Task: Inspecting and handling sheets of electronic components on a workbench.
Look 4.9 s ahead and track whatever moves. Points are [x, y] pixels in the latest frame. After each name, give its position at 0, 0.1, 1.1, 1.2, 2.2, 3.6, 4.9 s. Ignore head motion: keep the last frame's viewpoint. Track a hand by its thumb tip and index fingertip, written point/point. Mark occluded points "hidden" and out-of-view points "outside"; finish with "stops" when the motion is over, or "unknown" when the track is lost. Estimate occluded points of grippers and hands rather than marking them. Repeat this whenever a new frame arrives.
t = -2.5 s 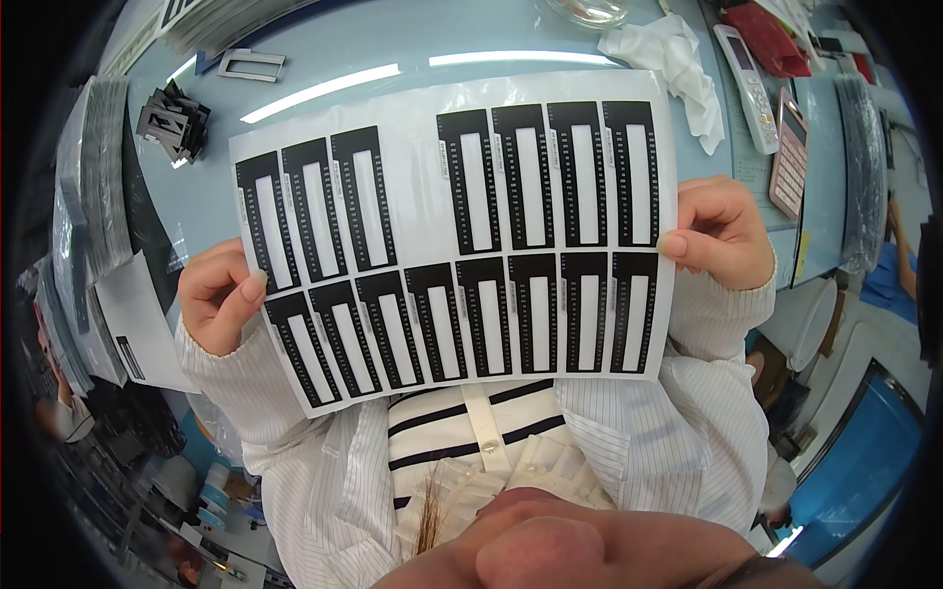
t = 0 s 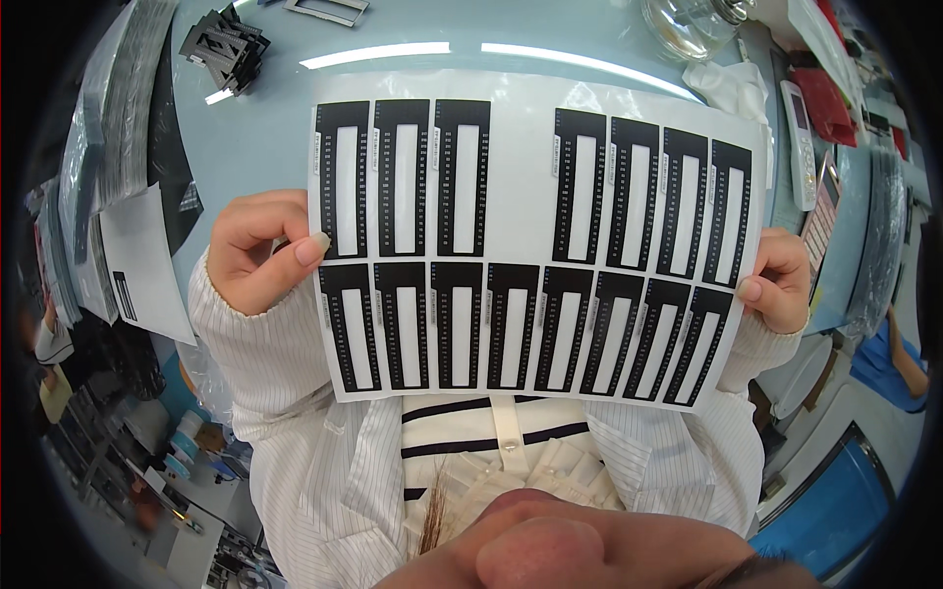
white sheet of black rectangular labels with one gap: [541, 262] [542, 262] [542, 259] [541, 259] [534, 259] [537, 233] [538, 162]
right hand: [743, 290]/[743, 297] [744, 290]/[741, 297] [748, 283]/[740, 294] [749, 283]/[740, 294] [728, 282]/[730, 292] [715, 263]/[717, 278] [713, 209]/[714, 216]

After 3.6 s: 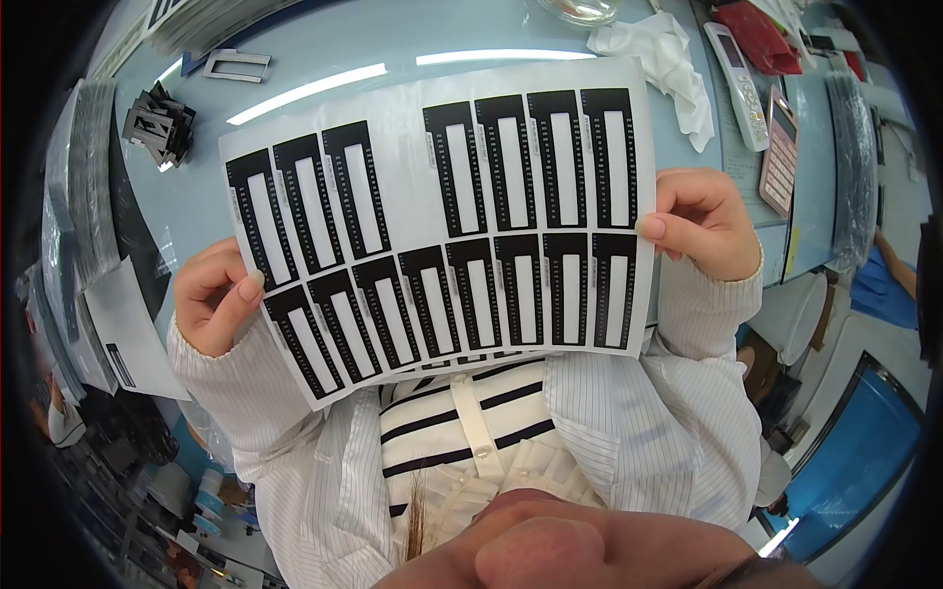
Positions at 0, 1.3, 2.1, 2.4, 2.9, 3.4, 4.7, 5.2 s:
white sheet of black rectangular labels with one gap: [445, 240] [438, 173] [470, 126] [474, 126] [461, 129] [448, 135] [405, 133] [403, 149]
left hand: [254, 284]/[248, 302] [281, 301]/[272, 300] [278, 260]/[268, 261] [274, 265]/[264, 265] [261, 268]/[253, 271] [257, 267]/[247, 277] [235, 257]/[230, 270] [229, 276]/[228, 283]
right hand: [646, 227]/[655, 242] [638, 172]/[643, 179] [696, 141]/[695, 130] [703, 140]/[702, 133] [697, 143]/[697, 138] [691, 148]/[695, 146] [667, 156]/[669, 161] [673, 161]/[674, 169]

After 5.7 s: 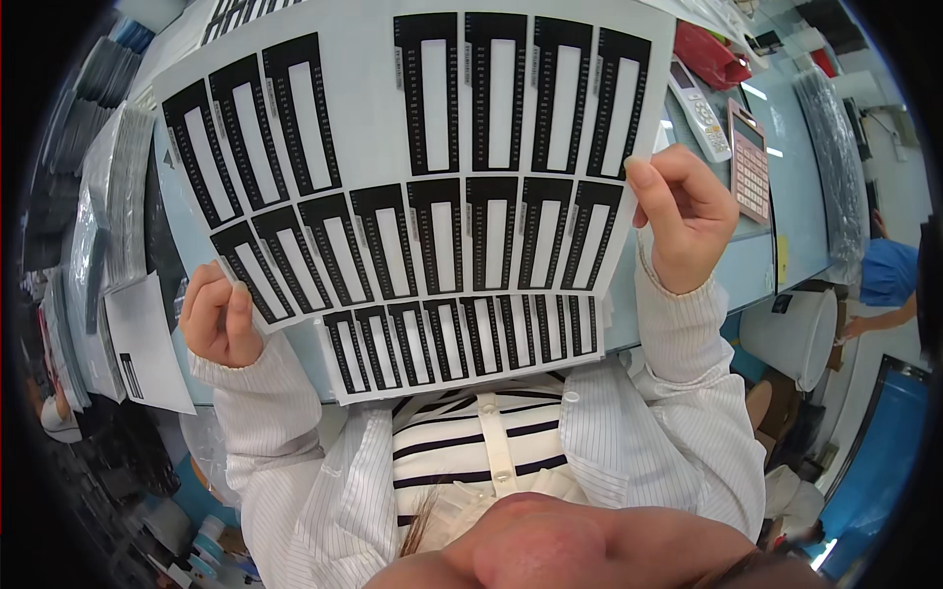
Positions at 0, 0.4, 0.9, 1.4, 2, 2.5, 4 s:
white sheet of black rectangular labels with one gap: [405, 180] [413, 176] [378, 156] [379, 166] [388, 163] [414, 187] [418, 213]
left hand: [241, 285]/[240, 287] [240, 291]/[242, 295] [221, 293]/[227, 295] [213, 308]/[223, 301] [213, 287]/[227, 293] [238, 282]/[239, 301] [242, 270]/[245, 299]
right hand: [635, 169]/[636, 178] [634, 169]/[637, 177] [625, 139]/[628, 146] [633, 147]/[637, 153] [615, 139]/[619, 152] [597, 148]/[597, 159] [591, 167]/[597, 180]

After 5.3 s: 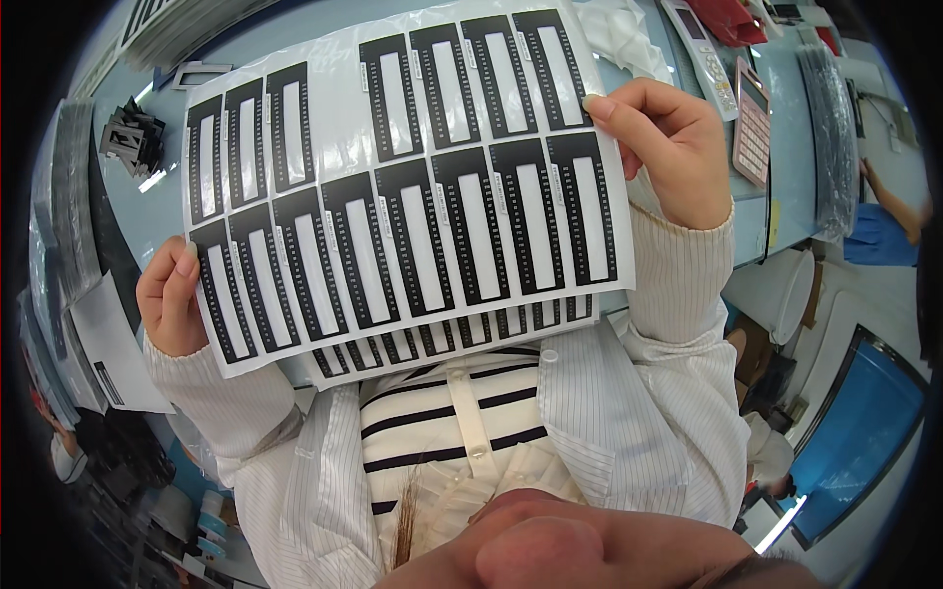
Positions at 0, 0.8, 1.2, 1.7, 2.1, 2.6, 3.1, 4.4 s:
white sheet of black rectangular labels with one gap: [374, 166] [380, 171] [377, 176] [383, 169] [387, 177] [389, 173] [386, 179] [394, 175]
left hand: [182, 254]/[194, 281] [188, 254]/[205, 283] [192, 264]/[202, 294] [187, 255]/[206, 283] [192, 257]/[210, 284] [199, 253]/[211, 286] [209, 262]/[222, 287] [202, 261]/[223, 281]
right hand: [599, 109]/[600, 125] [599, 110]/[600, 125] [598, 109]/[599, 124] [618, 103]/[615, 118] [615, 108]/[613, 126] [616, 106]/[614, 120] [617, 104]/[617, 121] [630, 101]/[628, 115]

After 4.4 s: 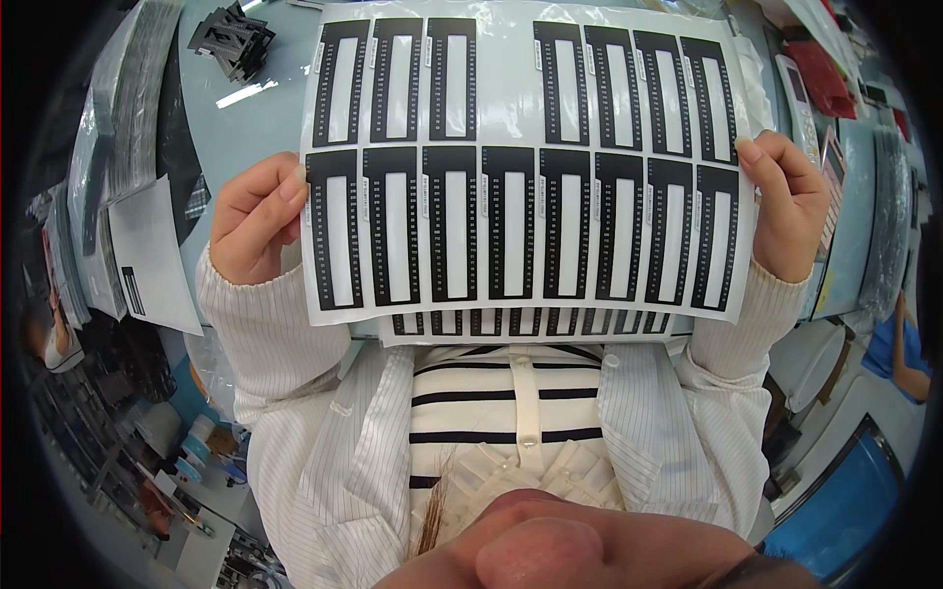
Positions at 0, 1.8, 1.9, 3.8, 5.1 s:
white sheet of black rectangular labels with one gap: [536, 147] [531, 187] [534, 188] [397, 315] [397, 315]
single black rectangular frame label: hidden hidden hidden [190, 280] [120, 230]
left hand: [291, 179]/[307, 207] [341, 212]/[326, 246] [346, 214]/[329, 246] [250, 297]/[221, 289] [216, 337]/[188, 315]
right hand: [746, 146]/[740, 156] [703, 186]/[715, 207] [701, 197]/[716, 215] [205, 286]/[186, 255] [108, 193]/[121, 175]

